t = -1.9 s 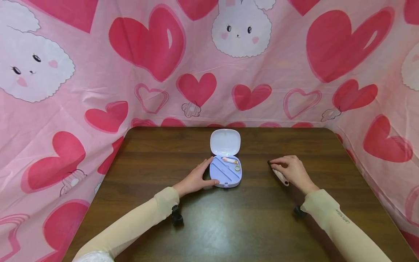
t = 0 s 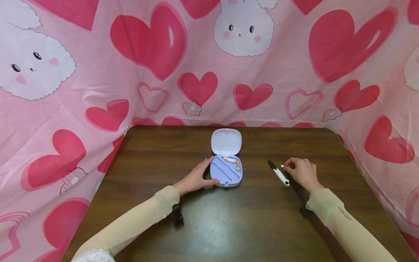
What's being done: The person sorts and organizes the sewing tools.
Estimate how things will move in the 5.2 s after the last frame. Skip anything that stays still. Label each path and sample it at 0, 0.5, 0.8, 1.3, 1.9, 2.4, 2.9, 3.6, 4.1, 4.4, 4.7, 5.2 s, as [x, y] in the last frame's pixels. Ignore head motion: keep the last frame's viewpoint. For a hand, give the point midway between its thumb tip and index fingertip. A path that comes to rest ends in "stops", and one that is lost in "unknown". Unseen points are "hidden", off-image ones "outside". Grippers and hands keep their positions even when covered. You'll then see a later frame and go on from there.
small white needle threader: [283, 166] [283, 165] [283, 166] [282, 164] [271, 162] [264, 162] [256, 163] [243, 167] [234, 172] [229, 174] [225, 175] [223, 178]
right hand: [286, 169] [286, 168] [287, 167] [285, 165] [276, 163] [267, 162] [258, 162] [245, 167] [234, 172] [229, 174] [225, 176] [223, 179]

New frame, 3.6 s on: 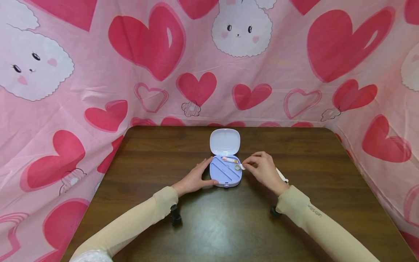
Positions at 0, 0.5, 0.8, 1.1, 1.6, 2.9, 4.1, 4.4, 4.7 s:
small white needle threader: [242, 167] [233, 172] [228, 174] [224, 175] [222, 177] stops
right hand: [244, 167] [234, 172] [228, 174] [225, 176] [222, 179] [222, 177] [264, 164] [275, 163] [281, 164]

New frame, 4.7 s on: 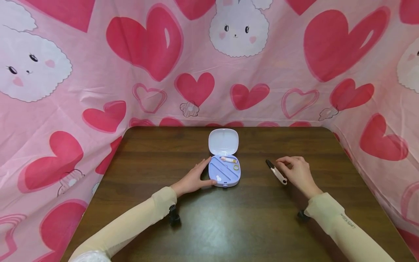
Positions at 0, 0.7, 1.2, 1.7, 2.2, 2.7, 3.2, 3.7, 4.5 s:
right hand: [280, 164] [287, 179] [288, 180] [289, 179] [288, 179] [288, 179] [289, 178] stops

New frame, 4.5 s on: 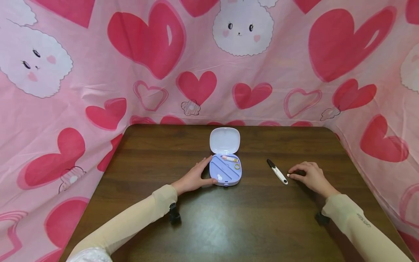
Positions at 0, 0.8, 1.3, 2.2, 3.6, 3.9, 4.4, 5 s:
tiny white button: [288, 175] [288, 173] [288, 172] [276, 167] hidden hidden [224, 179] [224, 178]
right hand: [292, 176] [291, 175] [291, 174] [278, 168] [230, 175] [225, 178] [224, 178] [231, 172]

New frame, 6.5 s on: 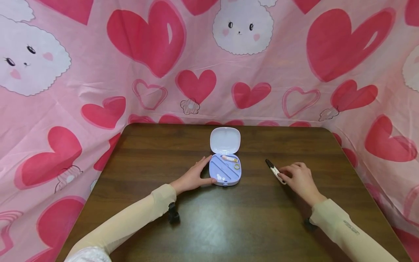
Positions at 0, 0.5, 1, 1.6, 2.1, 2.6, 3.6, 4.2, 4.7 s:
black and white thread snips: [276, 172] [275, 170] [275, 170] [273, 169] [262, 165] [251, 164] [228, 164] [225, 166] [225, 166]
right hand: [280, 175] [281, 180] [282, 181] [281, 179] [270, 176] [259, 174] [236, 174] stops

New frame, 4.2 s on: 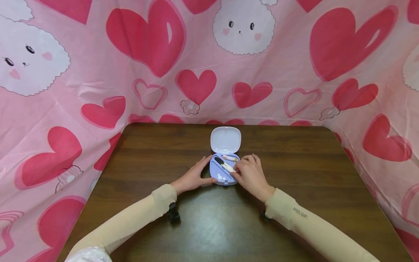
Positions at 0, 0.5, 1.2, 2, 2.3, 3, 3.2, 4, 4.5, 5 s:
lavender sewing case with hinged lid: [226, 156] [226, 156] [226, 156] [226, 156] [226, 156] [226, 157] [226, 158] [226, 165] stops
right hand: [233, 175] [234, 176] [233, 175] [244, 139] [242, 131] [237, 129] [237, 131] [237, 149] [237, 163] [237, 171]

